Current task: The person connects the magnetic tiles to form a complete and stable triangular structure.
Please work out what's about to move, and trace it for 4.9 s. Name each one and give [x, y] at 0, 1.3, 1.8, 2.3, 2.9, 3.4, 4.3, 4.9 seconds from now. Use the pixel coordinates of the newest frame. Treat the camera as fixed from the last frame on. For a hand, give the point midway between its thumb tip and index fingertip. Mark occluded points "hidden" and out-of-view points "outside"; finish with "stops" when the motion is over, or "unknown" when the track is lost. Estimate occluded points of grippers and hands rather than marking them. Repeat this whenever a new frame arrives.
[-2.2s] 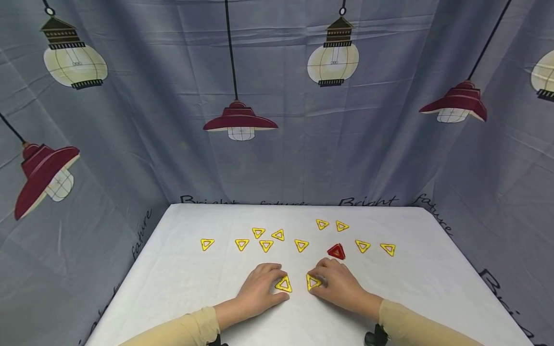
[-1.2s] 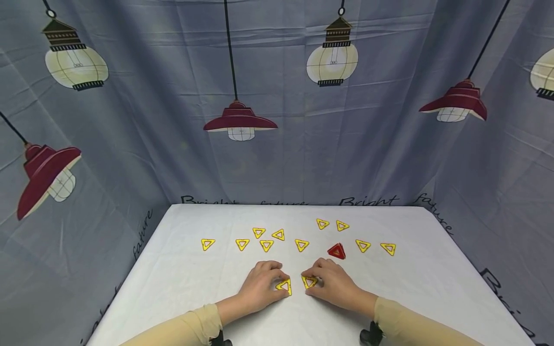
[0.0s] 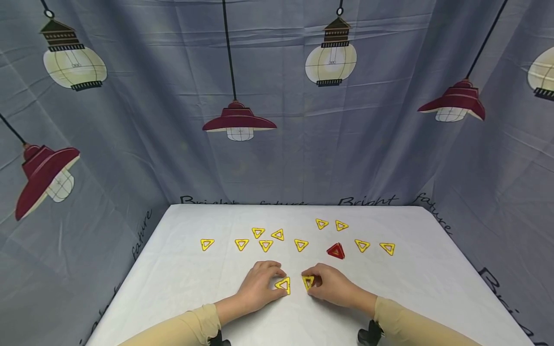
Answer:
left hand: [292, 286] [296, 285] [296, 285] [297, 285] [297, 285] [296, 285] [257, 248] [216, 240]

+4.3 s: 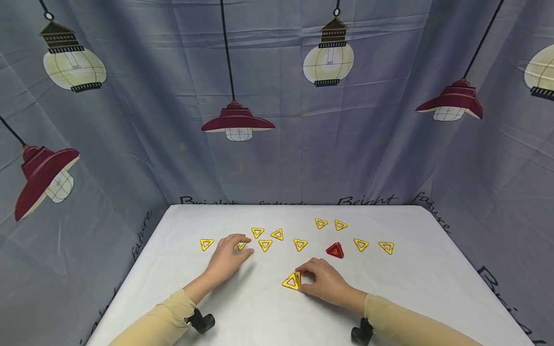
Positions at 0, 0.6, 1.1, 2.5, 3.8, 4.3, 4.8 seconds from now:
yellow and red triangular magnetic tile: [206, 244] [206, 244] [206, 244] [225, 259] [262, 280] stops
left hand: [256, 247] [216, 240] [206, 244] [228, 261] [266, 279] stops

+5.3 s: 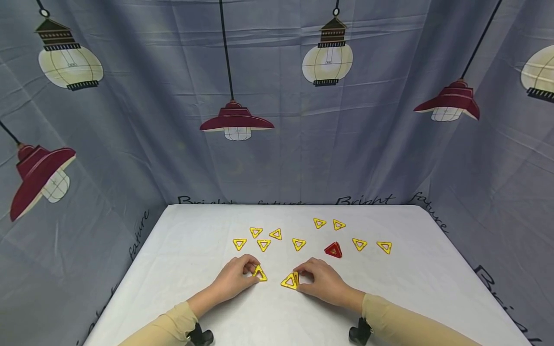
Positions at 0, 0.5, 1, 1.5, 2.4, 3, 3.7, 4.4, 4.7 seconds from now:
yellow and red triangular magnetic tile: [260, 274] [258, 273] [258, 276] [262, 275] [281, 276] [281, 276] [281, 278] [284, 275] [287, 276]
left hand: [264, 274] [265, 273] [266, 281] [269, 277] [288, 276] stops

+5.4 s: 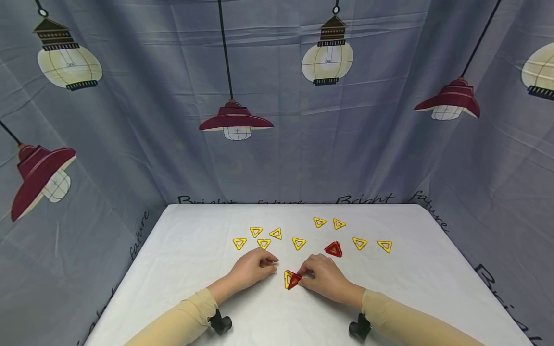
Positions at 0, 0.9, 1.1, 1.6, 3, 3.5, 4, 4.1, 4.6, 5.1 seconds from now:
yellow and red triangular magnetic tile: [240, 243] [240, 243] [240, 243] [240, 243] [241, 245] [236, 247] [242, 248] [243, 249] [244, 250] [245, 256]
left hand: [282, 267] [246, 244] [243, 245] [243, 245] [244, 246] [238, 245] [247, 249] [248, 250] [250, 253] [252, 258]

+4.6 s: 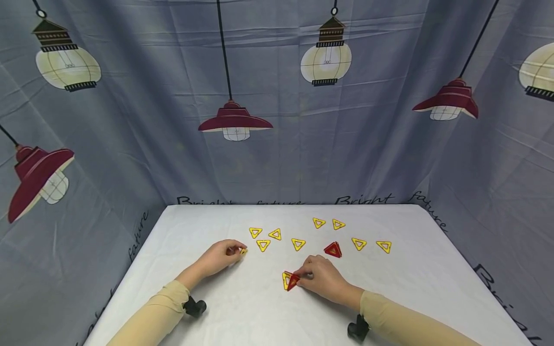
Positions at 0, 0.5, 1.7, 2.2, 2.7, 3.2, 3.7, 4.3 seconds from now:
yellow and red triangular magnetic tile: [293, 282] [293, 281] [291, 280] [291, 280] [292, 279] [291, 278] [290, 278] [306, 275]
yellow and red triangular magnetic tile: [243, 251] [244, 256] [285, 277] [286, 277] [286, 277] [286, 277] [286, 276] [303, 273]
left hand: [249, 253] [251, 259] [290, 278] [293, 278] [294, 280] [294, 279] [291, 279] [306, 276]
right hand: [301, 281] [301, 281] [300, 280] [300, 281] [299, 282] [300, 282] [300, 281] [317, 280]

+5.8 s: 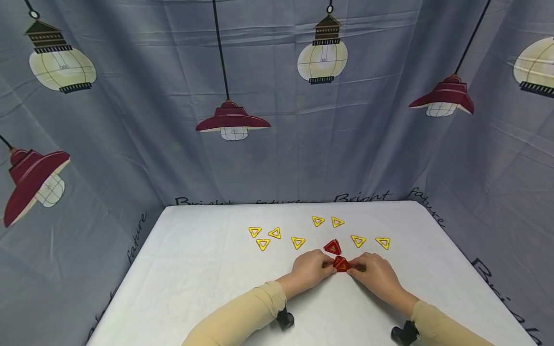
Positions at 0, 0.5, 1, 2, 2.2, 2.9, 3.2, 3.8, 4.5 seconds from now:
yellow and red triangular magnetic tile: [262, 244] [262, 244] [262, 244] [262, 244] [262, 244] [263, 244] [263, 244] [264, 257] [259, 288]
left hand: [340, 269] [335, 267] [311, 258] [262, 246] [264, 246] [265, 246] [266, 246] [266, 257] [262, 286]
right hand: [354, 271] [359, 269] [364, 247] [300, 246] stops

